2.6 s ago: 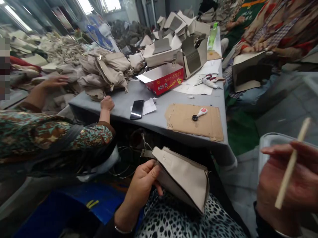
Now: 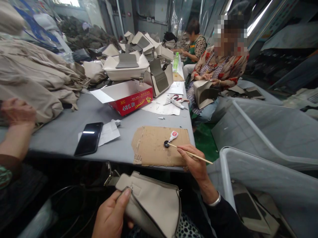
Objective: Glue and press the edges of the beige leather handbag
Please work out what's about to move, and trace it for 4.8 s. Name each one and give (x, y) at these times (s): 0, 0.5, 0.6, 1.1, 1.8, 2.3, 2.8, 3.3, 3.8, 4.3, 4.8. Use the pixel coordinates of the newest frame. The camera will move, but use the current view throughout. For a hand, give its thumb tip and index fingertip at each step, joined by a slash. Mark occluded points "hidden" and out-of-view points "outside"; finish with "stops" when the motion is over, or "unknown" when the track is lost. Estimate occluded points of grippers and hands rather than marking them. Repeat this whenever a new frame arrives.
beige leather handbag: (152, 204) (151, 203) (151, 203) (155, 205) (159, 227) (158, 230) (157, 233) (155, 235) (151, 232) (150, 219) (152, 215)
thin wooden stick: (190, 153) (185, 157) (185, 157) (189, 149) (166, 171) (160, 181) (160, 185) (164, 197) (173, 193) (193, 156) (185, 153)
left hand: (133, 190)/(133, 199) (130, 189)/(132, 200) (130, 188)/(133, 199) (132, 189)/(136, 197) (130, 206)/(133, 212) (126, 211)/(130, 218) (124, 212)/(129, 213) (123, 211)/(129, 209) (121, 208)/(126, 213) (125, 197)/(125, 215) (129, 194)/(133, 199)
right hand: (180, 150)/(177, 149) (177, 152)/(172, 151) (177, 153)/(172, 151) (178, 147)/(178, 148) (157, 176)/(157, 177) (151, 187)/(151, 188) (150, 195)/(146, 195) (153, 208)/(146, 210) (161, 203)/(155, 202) (182, 152)/(180, 152) (176, 151)/(172, 150)

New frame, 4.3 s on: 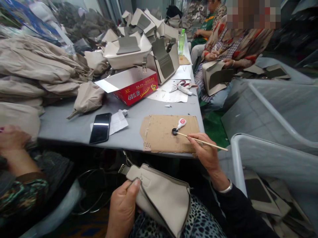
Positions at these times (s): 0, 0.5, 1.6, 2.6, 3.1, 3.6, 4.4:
beige leather handbag: (161, 197) (163, 194) (164, 195) (167, 196) (168, 195) (168, 198) (166, 198)
thin wooden stick: (202, 141) (193, 139) (195, 152) (175, 162) (181, 159) (178, 156) (177, 149)
left hand: (137, 179)/(139, 193) (141, 176)/(144, 180) (141, 176)/(145, 184) (144, 177)/(149, 184) (147, 175)/(151, 185) (146, 176)/(151, 184) (145, 177)/(150, 184)
right hand: (190, 138)/(188, 138) (184, 137)/(180, 137) (182, 150)/(179, 150) (167, 165)/(166, 166) (170, 161)/(168, 162) (171, 157)/(170, 159) (169, 150)/(166, 151)

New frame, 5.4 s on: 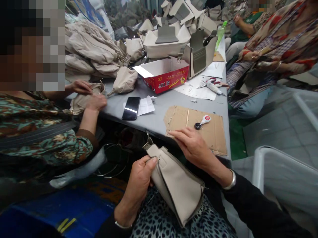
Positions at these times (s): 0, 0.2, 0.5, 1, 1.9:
beige leather handbag: (176, 184) (167, 190) (163, 195) (161, 198) (162, 199)
left hand: (157, 157)/(159, 162) (152, 158)/(155, 161) (153, 160)/(157, 163) (155, 162)/(161, 165) (151, 164)/(158, 165)
right hand: (177, 137)/(170, 132) (165, 148)/(156, 149) (160, 154)/(155, 155) (158, 160)/(159, 161) (156, 166)/(159, 164)

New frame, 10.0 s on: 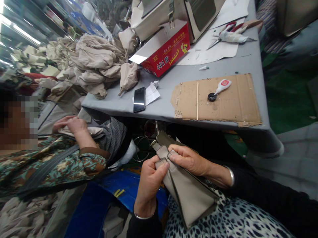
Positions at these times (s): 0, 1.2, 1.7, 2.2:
beige leather handbag: (188, 187) (188, 189) (187, 195) (186, 200)
left hand: (169, 163)/(170, 157) (166, 163)/(171, 159) (166, 165)/(169, 159) (164, 166)/(165, 166)
right hand: (169, 156)/(174, 160) (169, 159)/(173, 161) (166, 166)/(166, 163) (164, 171)/(160, 165)

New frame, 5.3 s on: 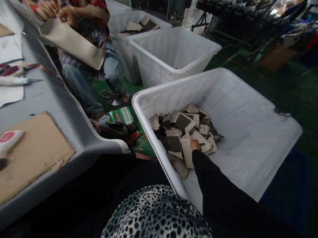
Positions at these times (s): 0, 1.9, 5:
small white glue bottle with red label: (9, 140) (9, 140) (5, 156)
right hand: (190, 140)/(193, 140) outside outside

